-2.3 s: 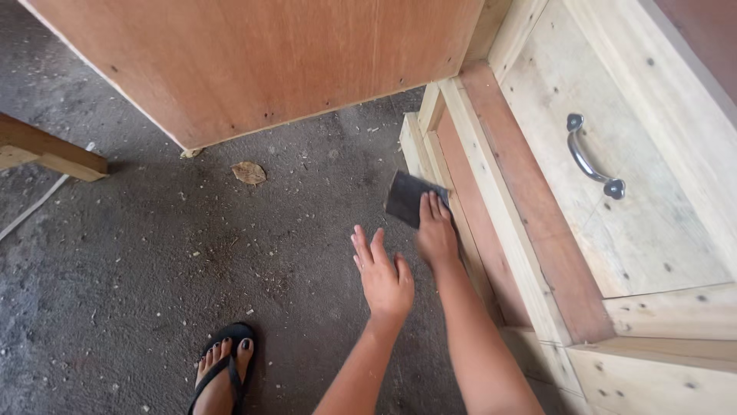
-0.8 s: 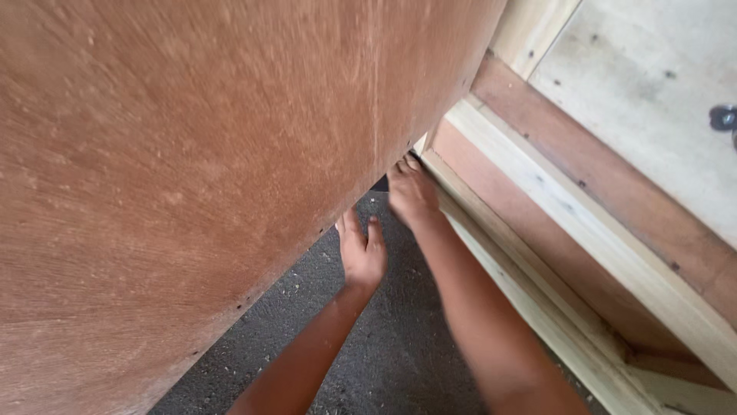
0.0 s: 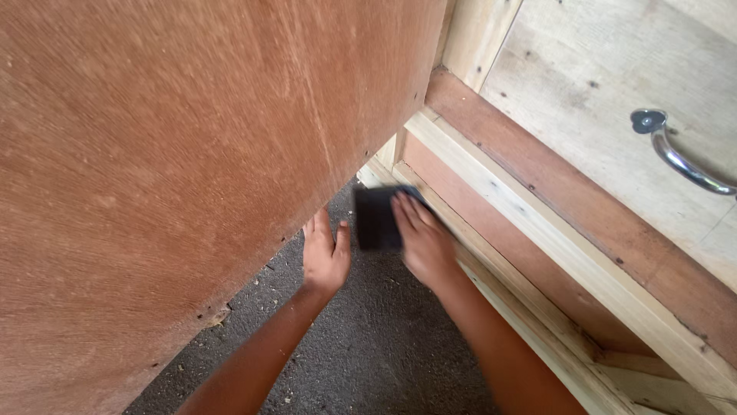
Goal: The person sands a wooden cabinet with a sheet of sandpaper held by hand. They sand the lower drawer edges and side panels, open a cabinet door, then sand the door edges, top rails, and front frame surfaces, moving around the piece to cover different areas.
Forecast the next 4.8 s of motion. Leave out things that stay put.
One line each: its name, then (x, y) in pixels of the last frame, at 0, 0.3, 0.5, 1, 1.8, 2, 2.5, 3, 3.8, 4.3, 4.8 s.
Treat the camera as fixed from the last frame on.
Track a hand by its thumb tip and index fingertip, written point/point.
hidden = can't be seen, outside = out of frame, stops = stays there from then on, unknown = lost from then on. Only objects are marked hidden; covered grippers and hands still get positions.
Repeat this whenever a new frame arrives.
black sandpaper sheet: (386, 217) (376, 206) (362, 193) (373, 212) (390, 242) (351, 215) (404, 262) (422, 277) (410, 297) (444, 371) (485, 348)
left hand: (344, 222)/(323, 198) (341, 223)/(329, 210) (337, 228)/(319, 208) (331, 234)/(316, 216) (347, 242)/(342, 221) (329, 239)/(326, 232) (339, 239)/(336, 219) (374, 248)/(370, 224) (404, 269)/(375, 228) (455, 323)/(447, 322) (438, 273)/(435, 270)
right hand: (420, 239)/(397, 198) (401, 223)/(386, 186) (386, 202)/(369, 172) (363, 184)/(367, 183) (414, 244)/(410, 216) (367, 199)/(364, 181) (444, 263)/(420, 231) (453, 280)/(438, 247) (440, 311)/(429, 266) outside/(492, 367) (522, 363)/(505, 329)

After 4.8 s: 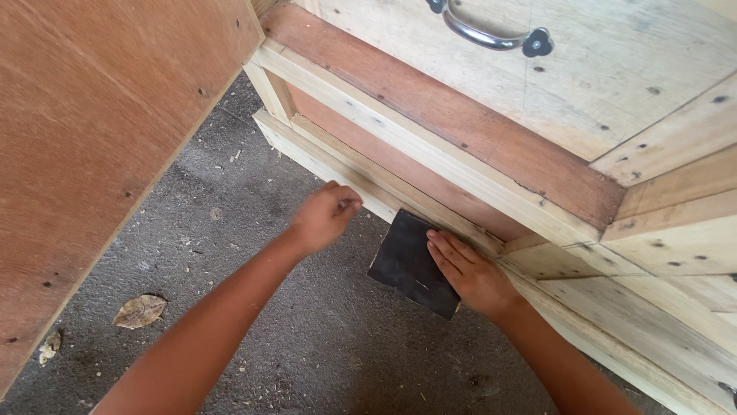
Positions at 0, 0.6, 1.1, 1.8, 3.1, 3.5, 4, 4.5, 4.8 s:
black sandpaper sheet: (418, 263) (395, 246) (326, 194) (364, 224) (497, 316) (316, 188) (466, 289) (282, 155) (390, 239)
left hand: (359, 204)/(359, 204) (322, 205)/(327, 197) (291, 185)/(292, 163) (319, 190)/(320, 169) (329, 194)/(330, 168) (282, 186)/(273, 162) (287, 190)/(281, 167) (295, 194)/(285, 166) (301, 198)/(294, 172)
right hand: (454, 267)/(431, 240) (427, 266)/(406, 225) (354, 201)/(340, 177) (392, 229)/(377, 204) (527, 327)/(505, 288) (334, 190)/(328, 166) (498, 306)/(475, 263) (307, 183)/(299, 147) (427, 248)/(401, 218)

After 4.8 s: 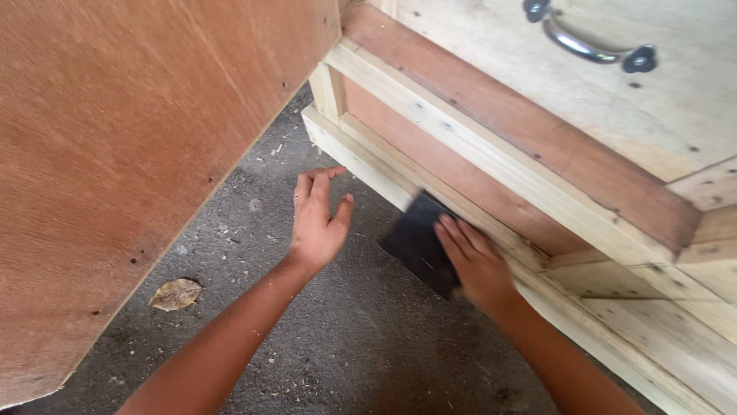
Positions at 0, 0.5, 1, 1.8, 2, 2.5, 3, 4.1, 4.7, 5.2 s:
black sandpaper sheet: (426, 244) (465, 252) (450, 240) (374, 179) (354, 163) (346, 153) (454, 235) (470, 220) (458, 214) (389, 162)
left hand: (346, 197)/(341, 171) (368, 201)/(365, 173) (352, 208)/(354, 188) (324, 189)/(322, 171) (328, 189)/(328, 172) (341, 185)/(341, 166) (351, 194)/(348, 171) (421, 198)/(422, 195) (340, 176)/(339, 163) (325, 195)/(326, 186)
right hand: (463, 257)/(439, 224) (505, 263)/(485, 230) (489, 248)/(474, 221) (406, 183)/(396, 157) (386, 170)/(375, 146) (378, 163)/(369, 140) (498, 256)/(471, 217) (435, 219)/(434, 185) (440, 210)/(432, 184) (370, 159)/(368, 142)

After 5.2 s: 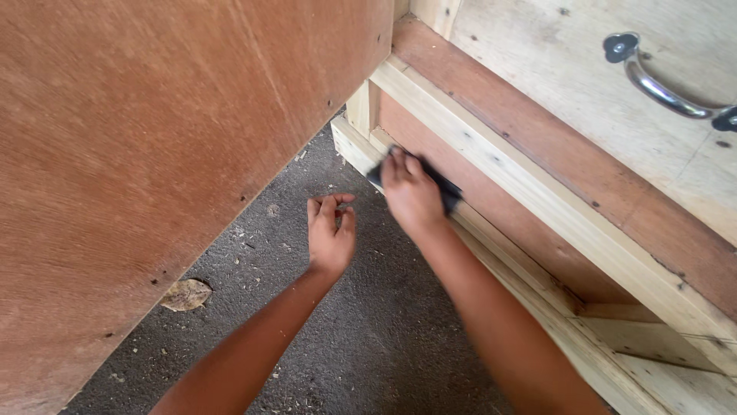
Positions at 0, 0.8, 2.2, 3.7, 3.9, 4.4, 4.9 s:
black sandpaper sheet: (416, 183) (407, 169) (407, 173) (458, 219) (452, 213) (450, 212) (441, 204)
left hand: (347, 211)/(349, 202) (346, 208)/(347, 197) (358, 211)/(362, 201) (360, 205)/(362, 192) (347, 206)/(347, 191) (350, 206)/(351, 192) (352, 209)/(354, 193)
right hand: (397, 178)/(396, 160) (391, 163)/(391, 146) (384, 165)/(380, 143) (437, 210)/(431, 187) (435, 210)/(430, 184) (431, 208)/(425, 185) (419, 198)/(417, 174)

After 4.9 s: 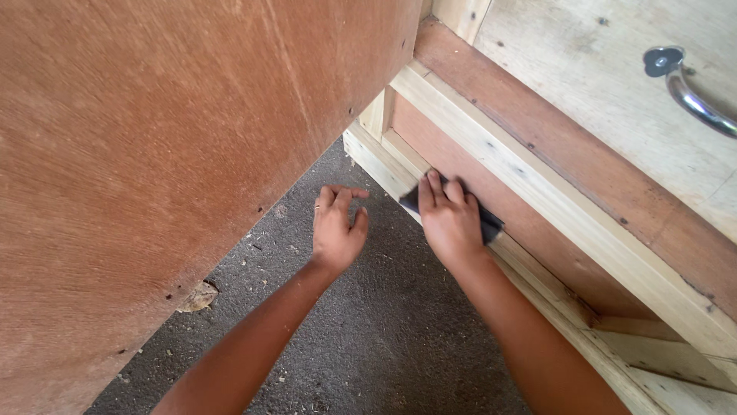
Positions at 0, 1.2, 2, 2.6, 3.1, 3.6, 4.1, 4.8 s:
black sandpaper sheet: (451, 209) (438, 198) (445, 203) (452, 208) (431, 191) (422, 181) (488, 265) (430, 200)
left hand: (360, 212)/(363, 196) (365, 222)/(367, 200) (369, 215)/(367, 192) (371, 220)/(370, 196) (374, 217)/(374, 193) (376, 220)/(375, 196) (388, 224)/(388, 201) (368, 237)/(369, 214)
right hand: (429, 202)/(427, 178) (417, 189)/(417, 168) (427, 197)/(420, 174) (433, 204)/(429, 177) (410, 184)/(408, 161) (405, 177)/(405, 153) (474, 252)/(479, 226) (399, 205)/(390, 170)

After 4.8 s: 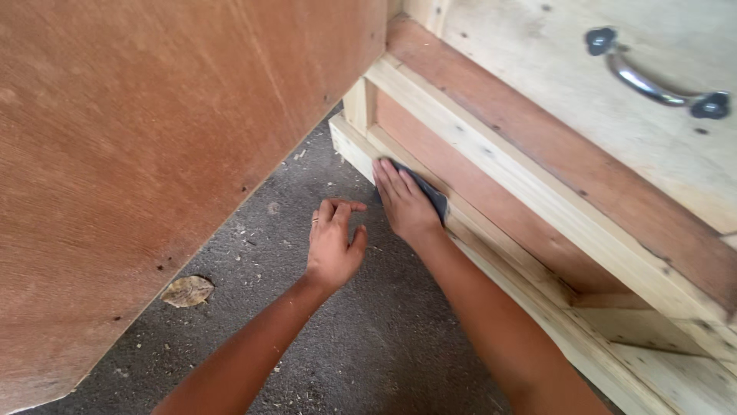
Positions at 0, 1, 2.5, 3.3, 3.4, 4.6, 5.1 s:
black sandpaper sheet: (417, 194) (507, 267) (441, 99) (508, 199) (525, 217) hidden hidden
left hand: (357, 230)/(358, 207) (362, 231)/(365, 210) (381, 202)/(386, 177) (401, 186)/(399, 154) (392, 191)/(390, 154) unknown
right hand: (388, 199)/(378, 166) (489, 274)/(460, 244) (420, 96)/(428, 51) (489, 215)/(483, 173) (506, 225)/(494, 183) unknown

